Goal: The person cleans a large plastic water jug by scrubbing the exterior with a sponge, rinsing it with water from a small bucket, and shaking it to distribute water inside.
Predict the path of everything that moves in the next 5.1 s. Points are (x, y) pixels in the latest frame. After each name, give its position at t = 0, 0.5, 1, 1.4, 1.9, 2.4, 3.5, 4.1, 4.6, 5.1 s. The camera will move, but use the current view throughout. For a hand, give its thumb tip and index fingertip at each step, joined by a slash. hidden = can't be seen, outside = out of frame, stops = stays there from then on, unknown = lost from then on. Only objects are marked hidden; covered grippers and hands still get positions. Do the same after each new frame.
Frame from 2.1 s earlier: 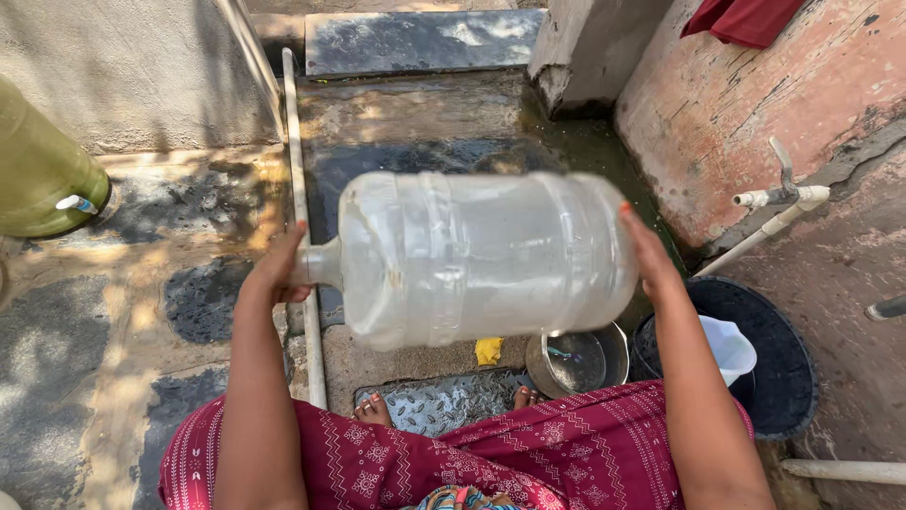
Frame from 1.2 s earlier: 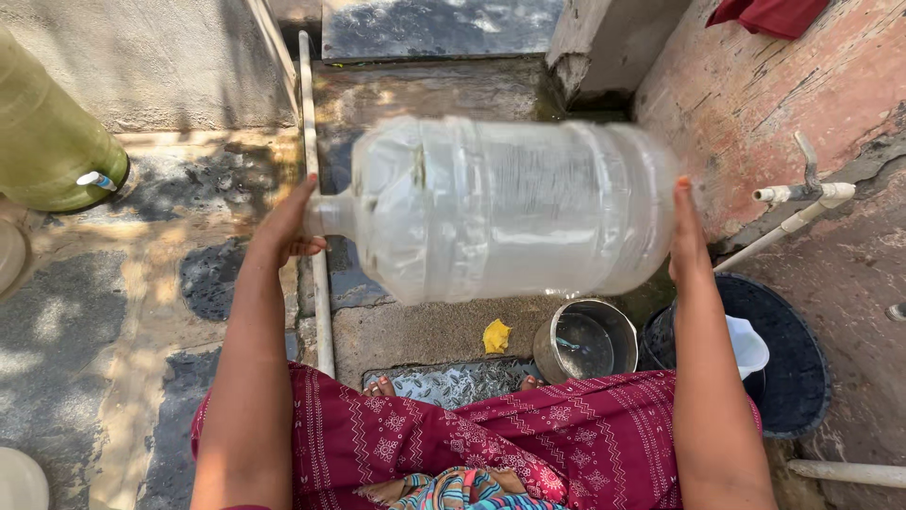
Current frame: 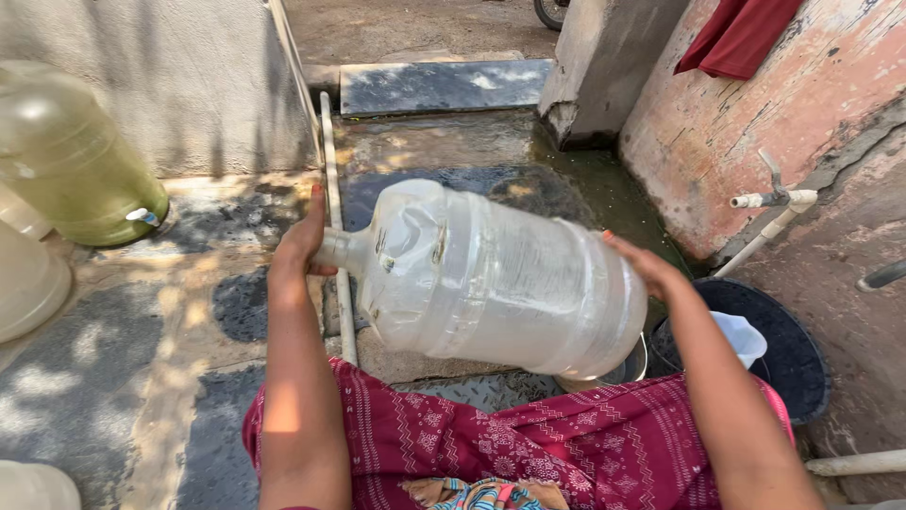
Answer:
large clear plastic water jug: (498, 280) (486, 241) (524, 123) (527, 206) (552, 120) (513, 242) (507, 265) (536, 155) (526, 163) (510, 194)
left hand: (317, 182)/(319, 216) (318, 125)/(347, 158) (275, 159)/(304, 162) (358, 209)/(363, 227) (299, 167)/(295, 168) (364, 204)/(362, 252) (362, 224)/(348, 237) (318, 160)/(324, 176) (333, 176)/(320, 168) (312, 178)/(324, 199)
right hand: (612, 238)/(608, 243) (601, 225)/(586, 237) (677, 194)/(706, 141) (695, 184)/(679, 176) (750, 187)/(712, 154) (645, 202)/(635, 214) (614, 226)/(619, 247) (719, 181)/(694, 158) (708, 182)/(688, 188) (685, 186)/(649, 176)

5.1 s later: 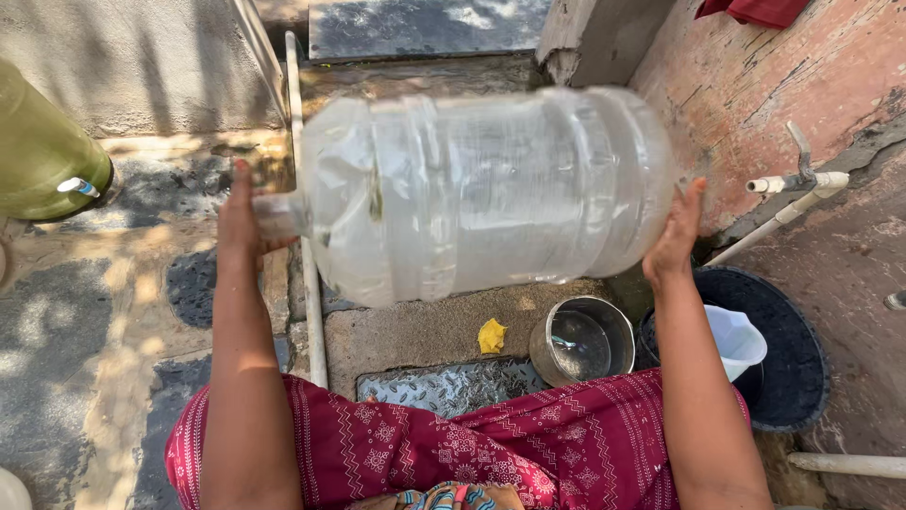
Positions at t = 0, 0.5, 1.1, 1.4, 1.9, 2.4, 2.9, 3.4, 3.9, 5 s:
large clear plastic water jug: (481, 195) (519, 125) (492, 271) (526, 123) (493, 215) (541, 128) (494, 242) (544, 140) (492, 233) (484, 273)
left hand: (242, 178)/(264, 199) (202, 179)/(218, 168) (326, 226)/(314, 263) (224, 173)/(216, 151) (276, 186)/(295, 233) (209, 179)/(214, 173) (313, 211)/(308, 236) (201, 170)/(215, 157) (288, 192)/(303, 238) (313, 223)/(305, 259)
right hand: (691, 189)/(649, 169) (778, 204)/(738, 145) (620, 214)/(621, 238) (784, 199)/(745, 146) (686, 186)/(656, 177) (812, 218)/(763, 166) (645, 204)/(636, 219) (790, 231)/(742, 188) (661, 203)/(640, 196) (608, 221)/(603, 238)

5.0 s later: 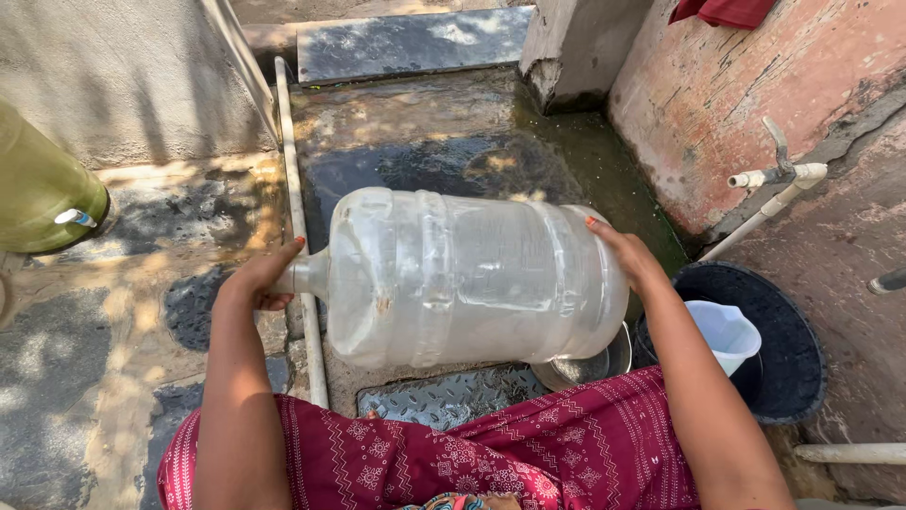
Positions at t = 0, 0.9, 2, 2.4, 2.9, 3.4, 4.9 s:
large clear plastic water jug: (473, 278) (477, 284) (471, 217) (483, 177) (474, 213) (484, 172) (488, 162)
left hand: (300, 235)/(294, 272) (297, 240)/(290, 285) (262, 211)/(260, 222) (236, 185)/(254, 196) (249, 211)/(253, 216) (223, 187)/(241, 191) (248, 202)/(255, 190)
right hand: (594, 221)/(590, 238) (608, 213)/(588, 222) (644, 209)/(633, 197) (697, 207)/(673, 181) (651, 210)/(639, 192) (695, 208)/(668, 176) (728, 237)/(718, 173)

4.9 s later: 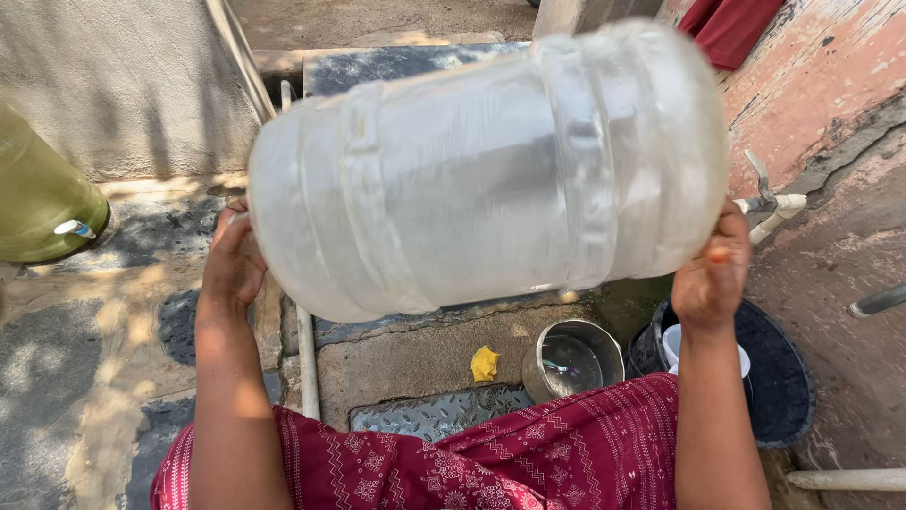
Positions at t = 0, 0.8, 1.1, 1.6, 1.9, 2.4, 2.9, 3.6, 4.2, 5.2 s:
large clear plastic water jug: (488, 181) (477, 281) (545, 161) (488, 258) (485, 199) (514, 186) (472, 233) (481, 224) (498, 180) (536, 183)
left hand: (258, 216)/(264, 206) (310, 234)/(306, 263) (259, 200)/(261, 196) (304, 223)/(311, 260) (244, 204)/(250, 192) (245, 202)/(256, 216) (249, 224)/(254, 231) (248, 198)/(281, 231) (203, 204)/(211, 188) (238, 188)/(234, 196)
right hand: (710, 252)/(700, 194) (601, 242)/(599, 255) (739, 222)/(712, 184) (635, 226)/(624, 225) (671, 222)/(659, 208) (705, 228)/(673, 196) (662, 226)/(644, 221) (676, 218)/(634, 201) (706, 229)/(671, 189) (715, 247)/(699, 179)

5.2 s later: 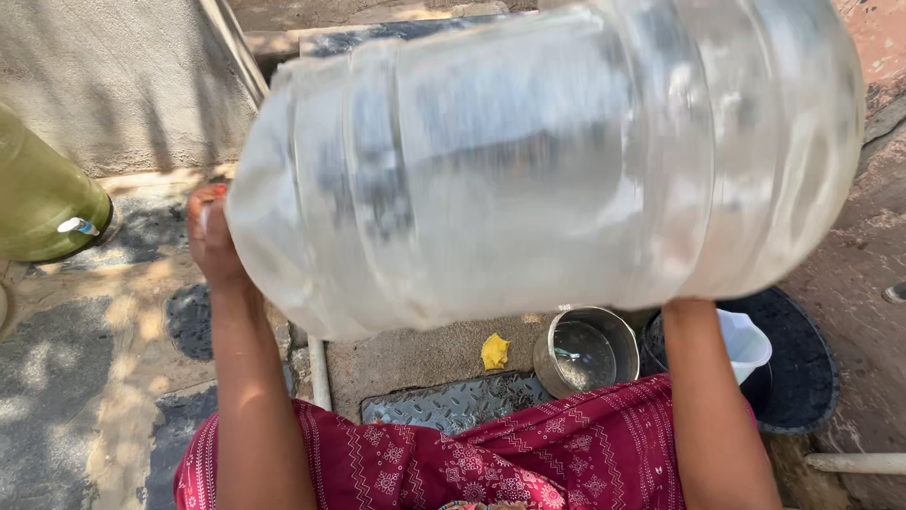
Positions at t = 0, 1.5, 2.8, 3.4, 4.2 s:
large clear plastic water jug: (538, 167) (477, 297) (537, 121) (477, 275) (493, 182)
left hand: (221, 187)/(220, 195) (309, 245)/(300, 278) (219, 200)/(213, 191) (296, 229)/(298, 268) (244, 202)/(269, 223)
right hand: (738, 231)/(720, 154) (599, 234)/(612, 257) (783, 200)/(734, 160) (607, 217)/(600, 232) (710, 206)/(671, 178)

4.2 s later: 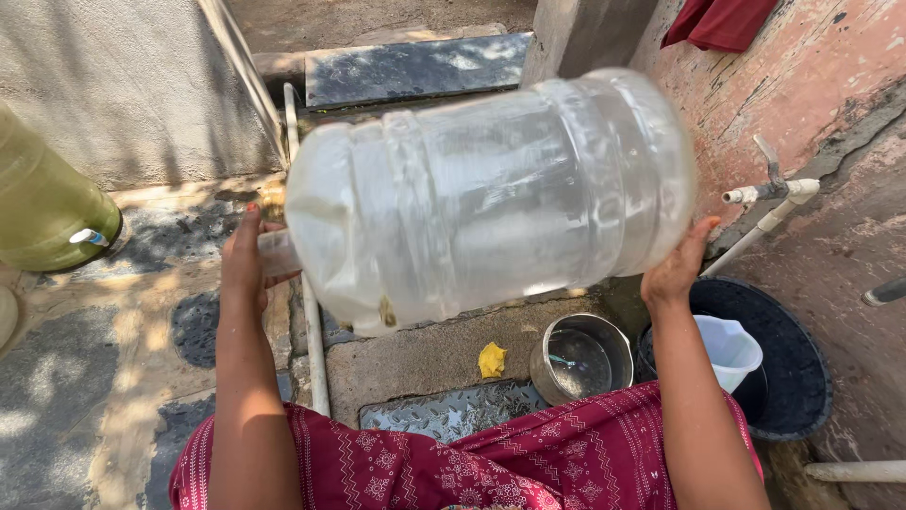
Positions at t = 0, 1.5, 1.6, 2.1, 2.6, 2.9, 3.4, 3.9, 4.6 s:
large clear plastic water jug: (488, 201) (519, 160) (539, 191) (415, 212) (381, 296) (426, 294) (430, 148) (408, 268) (471, 230)
left hand: (249, 219)/(272, 239) (220, 226)/(210, 203) (234, 221)/(237, 209) (203, 212)/(150, 172) (420, 232)/(388, 203) (383, 214)/(361, 181) (230, 252)/(147, 182) (298, 216)/(250, 225) (339, 206)/(313, 209)
right hand: (696, 224)/(659, 198) (763, 232)/(732, 170) (736, 231)/(703, 169) (622, 233)/(562, 244) (438, 300)/(456, 246) (396, 233)/(424, 206) (701, 149)/(670, 120) (570, 269)/(563, 301) (666, 198)/(648, 223)

